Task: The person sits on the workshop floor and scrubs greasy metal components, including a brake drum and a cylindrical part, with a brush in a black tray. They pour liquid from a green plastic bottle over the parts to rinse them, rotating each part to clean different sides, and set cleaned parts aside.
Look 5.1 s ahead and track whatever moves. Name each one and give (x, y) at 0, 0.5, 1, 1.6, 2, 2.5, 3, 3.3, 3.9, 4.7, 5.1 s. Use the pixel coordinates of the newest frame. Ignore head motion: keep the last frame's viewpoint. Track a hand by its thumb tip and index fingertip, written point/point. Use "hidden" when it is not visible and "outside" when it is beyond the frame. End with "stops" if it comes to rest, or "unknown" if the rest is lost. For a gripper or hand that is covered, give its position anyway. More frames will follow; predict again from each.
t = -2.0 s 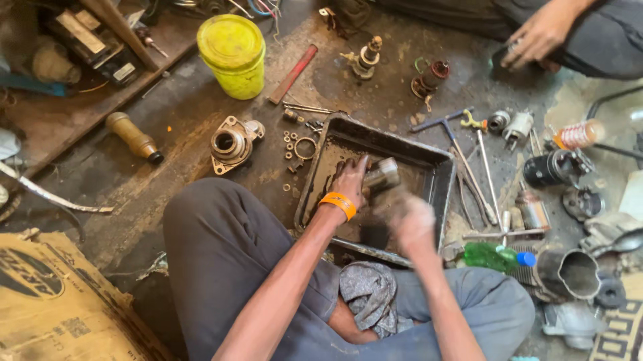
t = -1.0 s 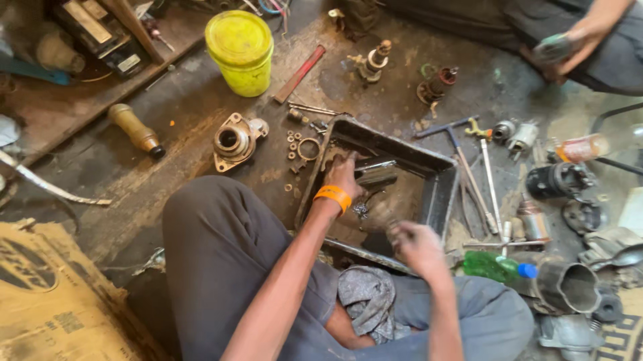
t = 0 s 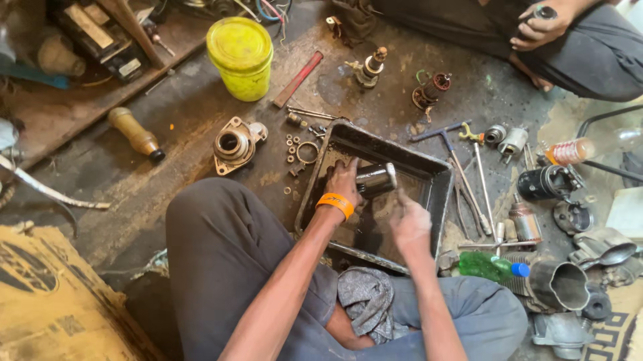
small scrubbing brush: (396, 187) (375, 195) (383, 192) (371, 191) (368, 204) (376, 207) (392, 200) (373, 200) (392, 191) (372, 228) (372, 195)
left hand: (359, 199)/(355, 158) (362, 191)/(354, 157) (359, 193)/(349, 174) (356, 189)/(350, 150) (362, 190)/(356, 167) (357, 186)/(353, 150) (352, 194)/(351, 153) (351, 199)/(350, 160) (351, 209)/(355, 165) (357, 187)/(345, 154) (353, 199)/(337, 163)
right hand: (391, 208)/(391, 195) (385, 217)/(380, 206) (386, 214)/(381, 199) (384, 208)/(383, 198) (379, 217)/(375, 200) (385, 226)/(385, 215) (396, 221)/(399, 210) (382, 219)/(377, 208) (390, 216)/(388, 204) (376, 234)/(378, 228) (380, 216)/(377, 211)

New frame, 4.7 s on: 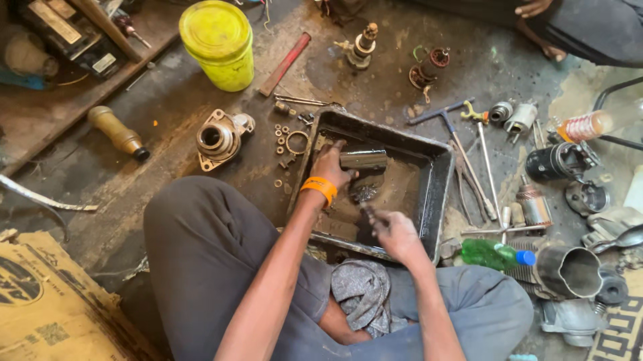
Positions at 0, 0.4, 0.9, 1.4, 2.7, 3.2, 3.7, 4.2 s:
black metal cylinder: (363, 160) (367, 172) (371, 178) (372, 176) (373, 172) (369, 175) (368, 184) (370, 187)
small scrubbing brush: (373, 215) (370, 181) (365, 199) (373, 198) (387, 188) (369, 219) (382, 199) (391, 190)
left hand: (356, 174)/(343, 140) (353, 186)/(335, 149) (355, 196)/(346, 164) (350, 198)/(355, 158) (355, 193)/(355, 149) (358, 185)/(348, 154) (358, 196)/(347, 165) (354, 203)/(351, 172)
right hand: (377, 222)/(380, 215) (379, 203)/(377, 198) (380, 217)/(376, 201) (383, 217)/(377, 214) (392, 217)/(389, 201) (377, 230)/(378, 221) (386, 222)/(379, 220) (390, 213)/(390, 200)

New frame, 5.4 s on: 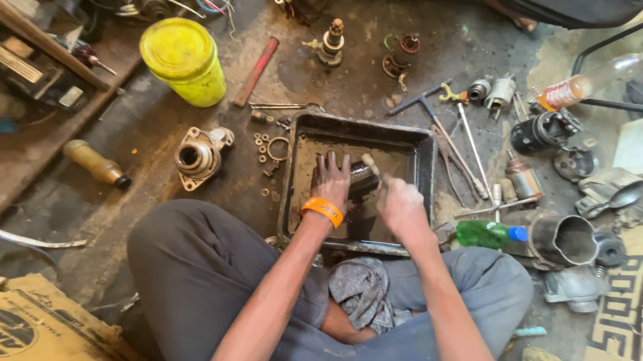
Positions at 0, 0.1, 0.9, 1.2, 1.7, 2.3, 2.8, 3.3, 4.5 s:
black metal cylinder: (360, 178) (358, 173) (345, 168) (337, 168) (338, 166) (340, 163) (349, 163) (346, 167) (339, 165)
small scrubbing brush: (376, 171) (357, 189) (368, 164) (370, 205) (359, 209) (370, 179) (372, 189) (366, 206) (349, 209)
left hand: (343, 201)/(344, 155) (342, 196)/(341, 151) (319, 187)/(327, 150) (312, 176)/(330, 145) (344, 194)/(337, 142) (343, 180)/(334, 138) (355, 184)/(345, 139) (351, 194)/(344, 145) (341, 188)/(333, 131)
right hand: (379, 192)/(378, 184) (372, 204)/(370, 193) (375, 180)/(375, 174) (378, 215)/(380, 209) (370, 220)/(373, 210) (383, 197)/(377, 182) (384, 205)/(376, 192) (373, 214)/(371, 206) (352, 213)/(347, 210)

